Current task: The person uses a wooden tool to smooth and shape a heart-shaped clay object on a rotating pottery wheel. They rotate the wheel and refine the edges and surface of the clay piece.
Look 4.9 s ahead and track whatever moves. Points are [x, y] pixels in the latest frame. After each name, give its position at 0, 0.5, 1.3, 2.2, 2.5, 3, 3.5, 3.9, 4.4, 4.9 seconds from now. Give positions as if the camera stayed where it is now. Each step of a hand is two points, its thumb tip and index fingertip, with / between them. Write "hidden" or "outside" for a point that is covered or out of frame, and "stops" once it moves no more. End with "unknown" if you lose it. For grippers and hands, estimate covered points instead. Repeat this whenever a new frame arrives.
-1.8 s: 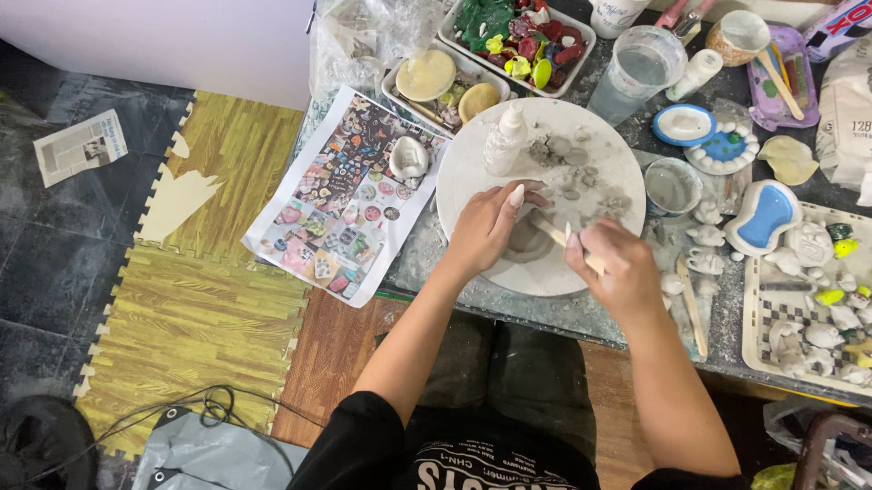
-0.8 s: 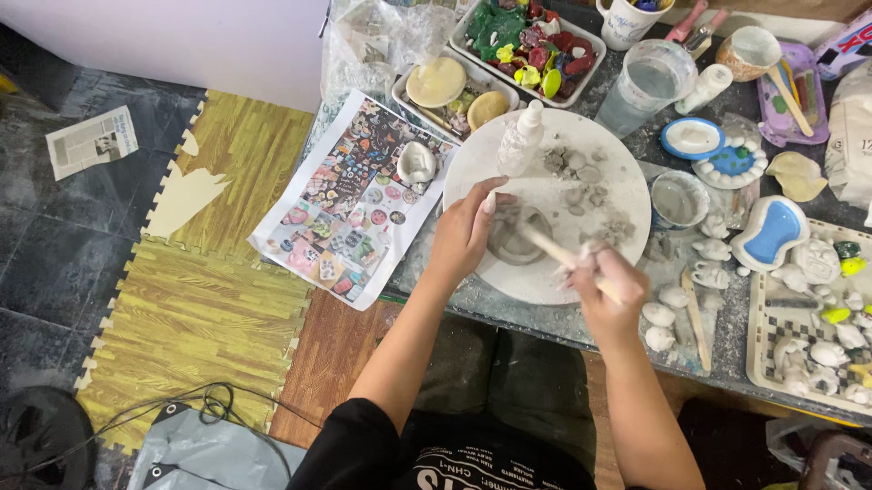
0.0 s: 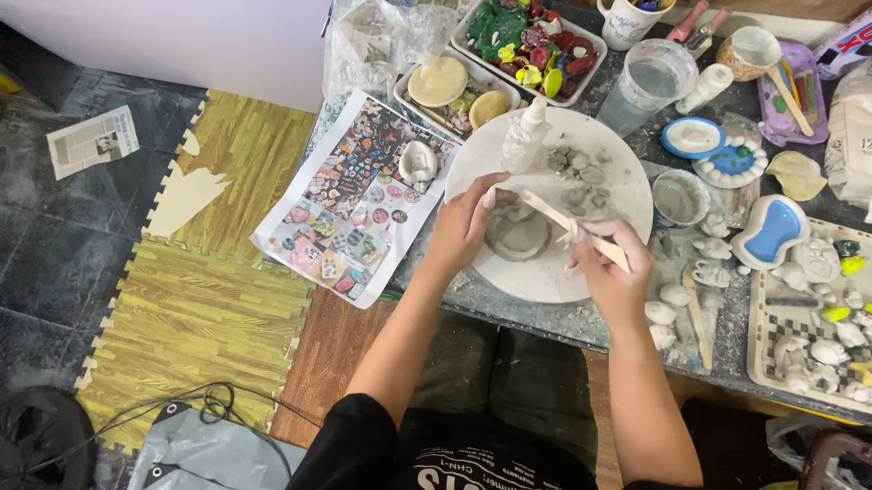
wooden sculpting tool: [575, 229] [578, 211] [587, 223] [526, 236] [538, 239] [548, 260] [583, 266] [596, 246] [590, 267] [643, 290]
left hand: [492, 192]/[506, 176] [486, 219]/[483, 189] [475, 226]/[469, 180] [462, 223]/[455, 173] [462, 221]/[457, 171] [464, 218]/[465, 172] [470, 214]/[476, 177] [471, 215]/[478, 180] [516, 256]/[470, 179] [517, 261]/[463, 183]
right hand: [581, 238]/[588, 230] [578, 213]/[578, 208] [584, 222]/[585, 226] [526, 240]/[536, 243] [535, 245]/[545, 247] [545, 260]/[551, 262] [584, 271]/[585, 271] [604, 247]/[607, 250] [599, 267]/[593, 280] [677, 297]/[662, 303]

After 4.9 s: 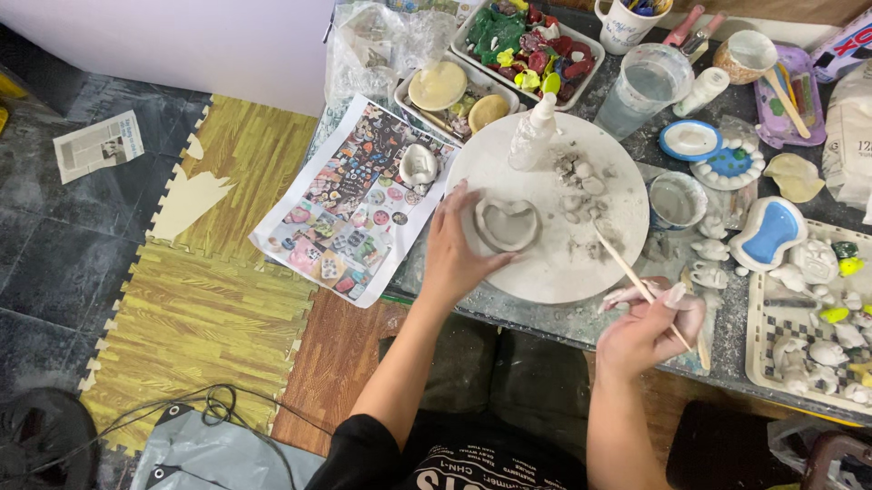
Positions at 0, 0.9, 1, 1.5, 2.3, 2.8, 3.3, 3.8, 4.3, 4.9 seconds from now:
wooden sculpting tool: [640, 286] [564, 233] [563, 235] [542, 241] [514, 233] [548, 237] [529, 249] [518, 240] [529, 245] [545, 221]
right hand: [675, 292]/[660, 299] [566, 239]/[567, 234] [567, 242]/[570, 238] [538, 247]/[548, 249] [517, 243]/[524, 246] [549, 239]/[552, 243] [523, 248]/[529, 257] [518, 253]/[526, 254] [529, 253]/[534, 255] [562, 207]/[547, 214]

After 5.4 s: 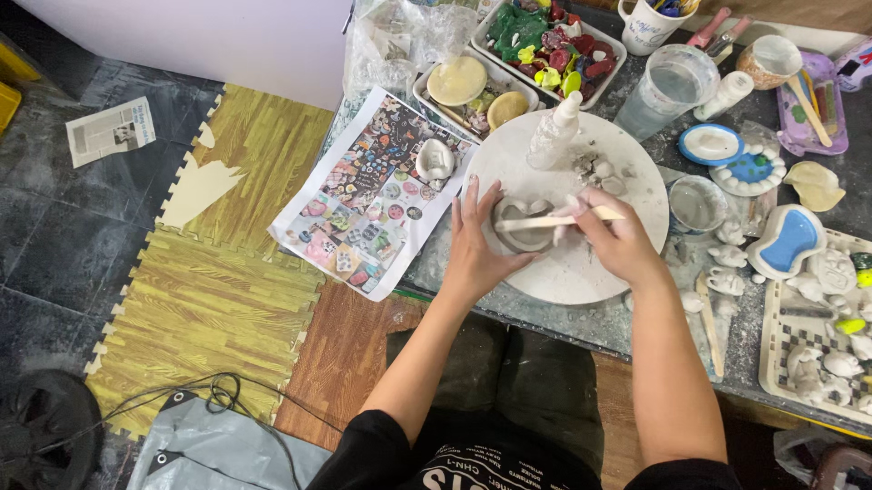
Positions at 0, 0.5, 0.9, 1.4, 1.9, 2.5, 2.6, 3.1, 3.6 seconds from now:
wooden sculpting tool: [560, 220] [586, 199] [574, 242] [547, 247] [568, 246] [576, 256] [577, 246] [543, 246] [539, 254]
left hand: [536, 260]/[482, 182] [538, 260]/[479, 177] [532, 257]/[484, 205] stops
right hand: [576, 207]/[565, 212] [610, 186]/[594, 193] [582, 236]/[568, 231] [549, 248]/[544, 243] [564, 249]/[555, 240] [569, 253]/[559, 253] [574, 250]/[564, 246] [545, 269]/[532, 240] [544, 274]/[527, 250]

